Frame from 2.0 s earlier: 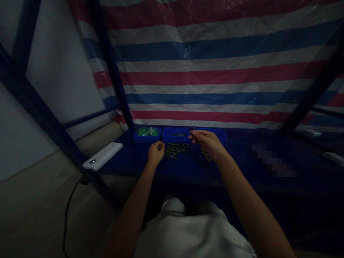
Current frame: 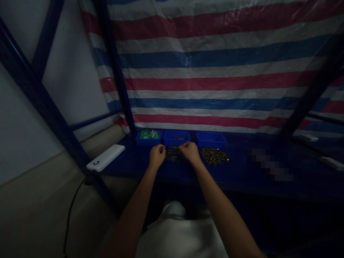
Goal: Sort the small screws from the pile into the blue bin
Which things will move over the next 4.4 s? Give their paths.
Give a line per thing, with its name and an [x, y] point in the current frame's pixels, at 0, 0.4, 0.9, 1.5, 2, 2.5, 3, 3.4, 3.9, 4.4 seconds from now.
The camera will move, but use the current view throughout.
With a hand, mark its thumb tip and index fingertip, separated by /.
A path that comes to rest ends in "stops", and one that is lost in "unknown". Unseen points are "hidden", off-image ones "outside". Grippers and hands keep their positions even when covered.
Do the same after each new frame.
thin dark metal screw: [178, 148] [187, 138] [183, 138] [193, 139] [189, 129] [179, 130] hidden hidden hidden hidden
right hand: [180, 147]/[181, 150] [190, 136]/[189, 139] [185, 141]/[184, 141] [194, 140]/[194, 142] [188, 130]/[188, 130] [180, 132]/[180, 130] [182, 155]/[182, 155] [183, 155]/[182, 156] [186, 150]/[185, 151] [184, 153]/[181, 151]

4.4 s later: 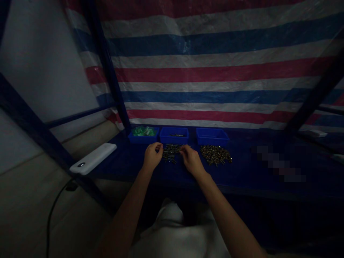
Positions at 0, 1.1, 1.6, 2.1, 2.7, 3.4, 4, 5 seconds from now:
thin dark metal screw: [178, 150] [182, 125] [183, 127] [186, 132] [186, 127] [177, 133] hidden hidden
right hand: [182, 152]/[179, 151] [181, 130]/[183, 125] [185, 134]/[186, 128] [186, 135]/[185, 130] [185, 131]/[184, 126] [179, 135]/[176, 132] [181, 154]/[179, 156] [184, 136]/[185, 136]

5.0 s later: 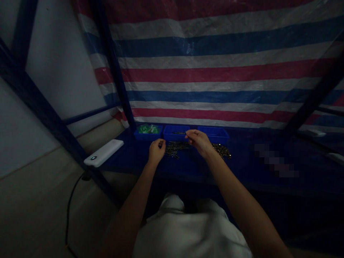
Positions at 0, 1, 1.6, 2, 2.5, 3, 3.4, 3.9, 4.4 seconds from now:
thin dark metal screw: [187, 134] [179, 139] [171, 133] [177, 132] hidden hidden hidden hidden hidden
thin dark metal screw: hidden hidden hidden hidden hidden hidden hidden [182, 148] [183, 140]
left hand: [164, 143]/[166, 143] [180, 140]/[181, 146] [171, 130]/[172, 134] [176, 127]/[177, 132] [164, 139]/[166, 140] [170, 145]/[171, 145] [170, 145]/[172, 145] [171, 143]/[172, 143] [184, 143]/[185, 144]
right hand: [187, 133]/[188, 134] [182, 140]/[179, 143] [191, 145]/[187, 143] [188, 148]/[184, 146] [174, 157]/[176, 154] [179, 155]/[180, 154] [181, 155]/[181, 154] [183, 148]/[183, 148] [185, 138]/[182, 138]

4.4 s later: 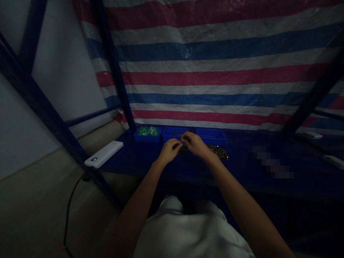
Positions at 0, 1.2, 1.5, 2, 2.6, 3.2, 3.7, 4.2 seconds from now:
thin dark metal screw: [181, 142] [176, 136] [187, 134] [179, 129] hidden hidden hidden hidden
left hand: [182, 145]/[183, 146] [168, 139]/[169, 144] [164, 143]/[164, 146] [165, 145]/[166, 147] [166, 145]/[166, 147] [166, 147]/[167, 147] [175, 148]/[176, 146] [178, 147]/[178, 148]
right hand: [183, 140]/[180, 140] [185, 138]/[184, 137] [186, 136]/[183, 138] [179, 130]/[178, 129] [181, 151]/[179, 151] [183, 153]/[181, 154] [186, 147]/[183, 148] [185, 143]/[182, 142]

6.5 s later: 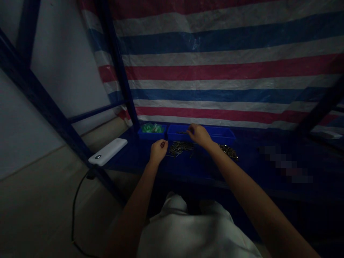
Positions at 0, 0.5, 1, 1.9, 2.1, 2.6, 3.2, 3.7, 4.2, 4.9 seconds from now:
thin dark metal screw: hidden hidden [183, 145] [186, 131] [176, 131] [187, 139] [187, 141] [200, 128] [188, 132] hidden
left hand: [168, 142]/[168, 145] [168, 143]/[168, 146] [169, 142]/[170, 144] [185, 137]/[186, 138] [178, 135]/[181, 136] [184, 143]/[185, 146] [180, 141]/[181, 140] [167, 143]/[168, 141] [165, 145]/[166, 144] [165, 146]/[164, 147]
right hand: [189, 132]/[188, 131] [193, 155]/[192, 158] [186, 148]/[186, 149] [193, 146]/[191, 145] [194, 146]/[191, 145] [197, 144]/[195, 138] [195, 140]/[194, 143] [200, 126]/[199, 133] [190, 130]/[190, 131] [199, 141]/[196, 139]

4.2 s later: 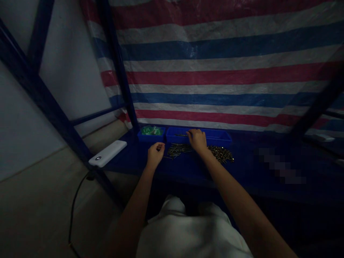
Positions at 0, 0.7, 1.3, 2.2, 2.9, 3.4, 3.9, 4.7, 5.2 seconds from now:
thin dark metal screw: hidden [166, 147] [184, 143] [190, 125] hidden hidden hidden hidden hidden
left hand: [163, 147]/[165, 146] [163, 147]/[163, 149] [182, 143]/[181, 145] [167, 146]/[168, 144] [168, 146]/[169, 145] [176, 153]/[175, 148] [179, 155]/[175, 146] [183, 143]/[185, 145] [183, 149]/[183, 152]
right hand: [188, 133]/[187, 134] [196, 143]/[193, 141] [188, 146]/[185, 144] [189, 129]/[189, 130] [185, 149]/[184, 150] [189, 153]/[187, 152] [189, 150]/[187, 152] [191, 140]/[190, 141] [189, 147]/[187, 139]

